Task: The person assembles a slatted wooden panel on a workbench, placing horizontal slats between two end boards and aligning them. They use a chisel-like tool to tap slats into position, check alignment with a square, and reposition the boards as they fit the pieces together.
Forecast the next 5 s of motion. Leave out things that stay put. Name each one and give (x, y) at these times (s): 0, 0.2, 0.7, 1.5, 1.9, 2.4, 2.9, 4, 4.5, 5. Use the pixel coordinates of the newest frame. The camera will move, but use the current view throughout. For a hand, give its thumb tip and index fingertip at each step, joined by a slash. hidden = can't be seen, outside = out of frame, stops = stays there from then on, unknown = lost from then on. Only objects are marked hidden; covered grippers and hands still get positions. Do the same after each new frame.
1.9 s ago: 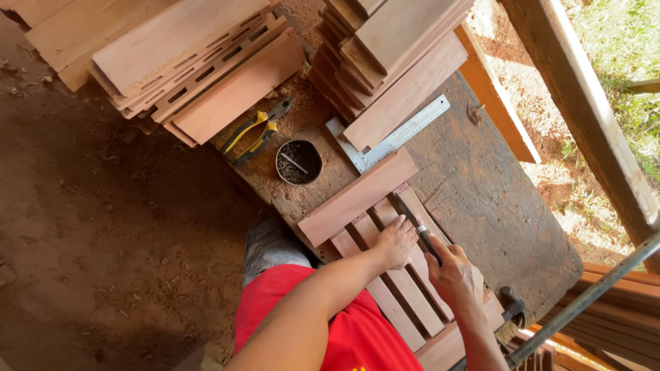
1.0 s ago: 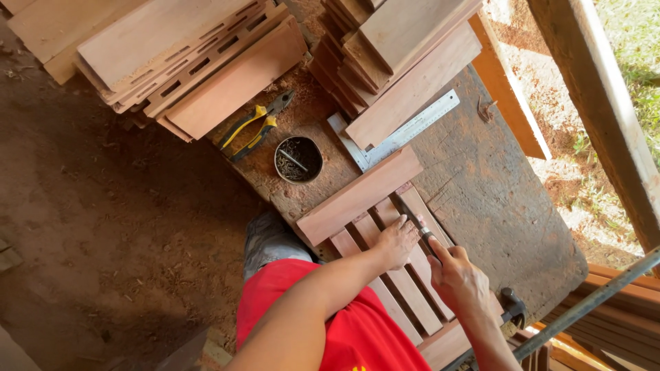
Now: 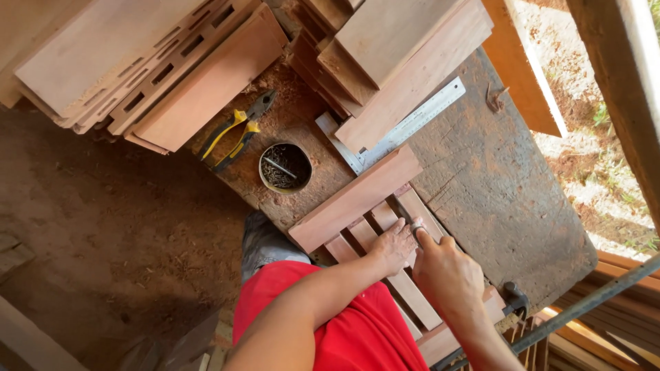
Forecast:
black-handled chisel: (414, 223) (407, 207) (464, 244) (451, 223) (452, 218) (444, 212) (459, 226) (493, 233) stops
left hand: (406, 255)/(415, 231) (406, 262)/(407, 239) (400, 260)/(417, 235) (399, 270)/(414, 239) (400, 269)/(415, 238) (402, 268)/(416, 237) (397, 269)/(415, 241) (343, 220)/(339, 169) (341, 192)/(343, 174) (334, 184)/(341, 172)
right hand: (424, 248)/(423, 228) (418, 228)/(421, 226) (469, 290)/(481, 255) (466, 250)/(464, 234) (468, 246)/(465, 229) (447, 231)/(446, 219) (479, 254)/(477, 244) (402, 243)/(423, 227) stops

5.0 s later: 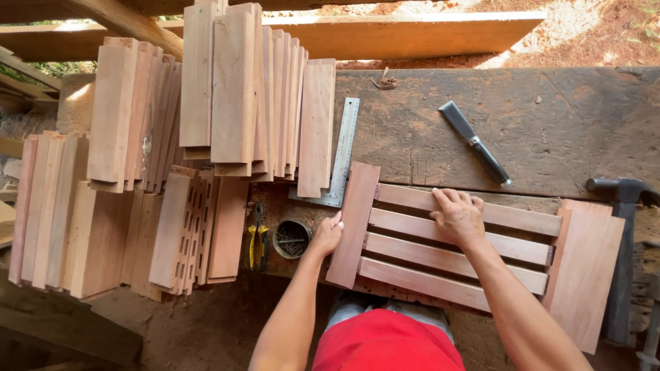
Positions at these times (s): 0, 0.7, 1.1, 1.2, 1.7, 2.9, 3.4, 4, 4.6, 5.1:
slatted wooden panel: (462, 247) (456, 246) (454, 245) (451, 244) (449, 242) (447, 242) (448, 242) (454, 250) (457, 242) (455, 239)
left hand: (339, 224)/(341, 212) (343, 221)/(341, 210) (348, 216)/(341, 208) (350, 217)/(341, 207) (348, 216)/(337, 204) (478, 246)/(484, 228) (479, 246)/(486, 227) (324, 235)/(326, 233) (340, 233)/(334, 229) (339, 225)/(335, 235)
right hand: (434, 215)/(434, 190) (446, 215)/(460, 188) (587, 267)/(618, 261) (578, 264)/(616, 259) (578, 265)/(612, 254) (556, 267)/(609, 256) (556, 267)/(609, 255) (553, 274)/(598, 275) (560, 272)/(603, 270) (592, 285)/(594, 286)

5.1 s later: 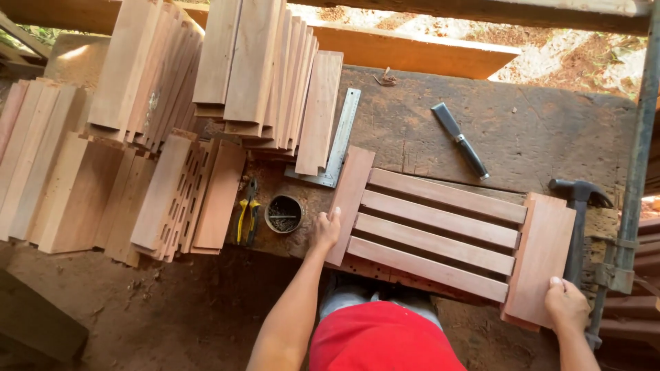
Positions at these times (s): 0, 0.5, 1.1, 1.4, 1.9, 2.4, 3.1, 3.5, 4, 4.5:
slatted wooden panel: (441, 233) (436, 236) (432, 205) (428, 231) (441, 242) (448, 247) (423, 246) (424, 245) (433, 242) (435, 237)
left hand: (336, 210)/(329, 221) (341, 210)/(332, 221) (376, 167)/(344, 163) (356, 201)/(336, 205) (346, 213)/(335, 220) (360, 217)/(340, 218) (457, 250)/(465, 236) (457, 249)/(464, 236) (460, 243)/(466, 233) (467, 244)/(470, 224)
right hand: (559, 282)/(560, 285) (534, 282)/(556, 292) (527, 286)/(533, 287) (538, 290)/(546, 291) (558, 295)/(565, 295) (560, 293)/(573, 292) (545, 291)/(560, 275) (545, 290)/(559, 274) (548, 288)/(562, 275) (552, 284)/(566, 271)

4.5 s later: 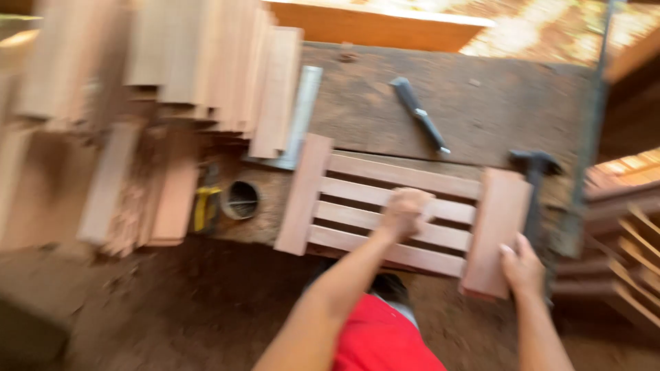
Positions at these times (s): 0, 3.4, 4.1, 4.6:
slatted wooden panel: (398, 213) (407, 227) (407, 227) (397, 223)
black claw hammer: (533, 211) (533, 211) (558, 219) (572, 316)
left hand: (425, 217)/(427, 198) (350, 302)/(328, 294) (342, 297)/(320, 286) (311, 211)/(289, 210)
right hand: (508, 253)/(522, 240) (562, 218)/(573, 214) (550, 212)/(550, 219) (572, 282)/(571, 291)

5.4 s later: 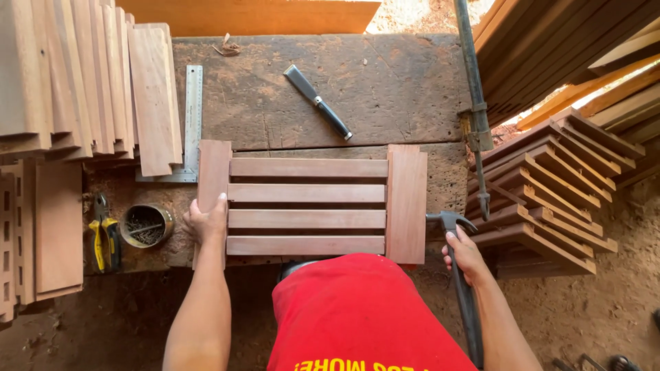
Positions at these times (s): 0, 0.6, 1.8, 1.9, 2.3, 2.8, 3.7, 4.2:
slatted wooden panel: (310, 205) (309, 207) (319, 211) (321, 211) (321, 209) (319, 210) (317, 207) (327, 209)
black claw hammer: (461, 273) (464, 265) (465, 242) (457, 246) (458, 253) (462, 278) (462, 290) (461, 280)
left hand: (227, 197)/(200, 201) (224, 198)/(200, 201) (222, 188)/(202, 191) (224, 186)/(203, 188) (226, 185)/(205, 187) (234, 183)/(209, 181) (230, 183)/(209, 183) (226, 193)/(209, 188)
right hand: (450, 234)/(454, 225) (456, 223)/(459, 214) (461, 213)/(462, 205) (450, 215)/(446, 209) (451, 223)/(445, 220) (455, 238)/(456, 230) (451, 250)/(453, 239) (455, 252)/(449, 249)

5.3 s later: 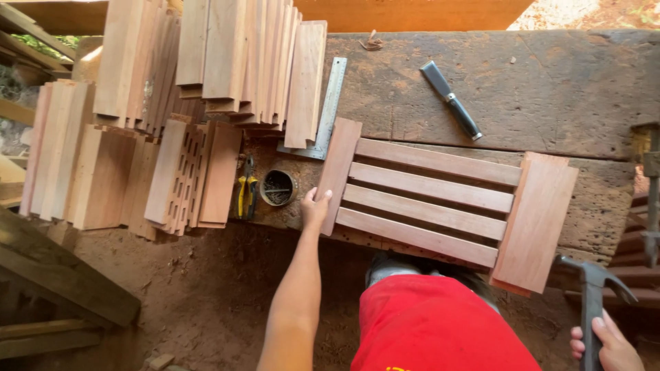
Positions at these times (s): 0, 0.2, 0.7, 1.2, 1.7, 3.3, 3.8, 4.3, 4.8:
slatted wooden panel: (433, 202) (430, 199) (431, 200) (429, 199) (432, 209) (432, 209) (438, 208) (435, 200) (451, 220)
black claw hammer: (592, 325) (592, 320) (589, 316) (582, 309) outside (206, 111) (211, 86) stops
left hand: (328, 194)/(316, 190) (330, 191)/(317, 187) (328, 191)/(318, 186) (327, 190)/(315, 184) (435, 226)/(434, 208) (227, 152)/(224, 152) (317, 178)/(312, 172) (354, 174)/(329, 173) (369, 174)/(344, 171)
right hand: (597, 317)/(589, 301) (594, 307)/(590, 300) (593, 304)/(584, 286) (585, 298)/(576, 282) outside (485, 274)/(499, 260) (550, 295)/(570, 289) (539, 259)/(556, 264) (536, 291)/(553, 300)

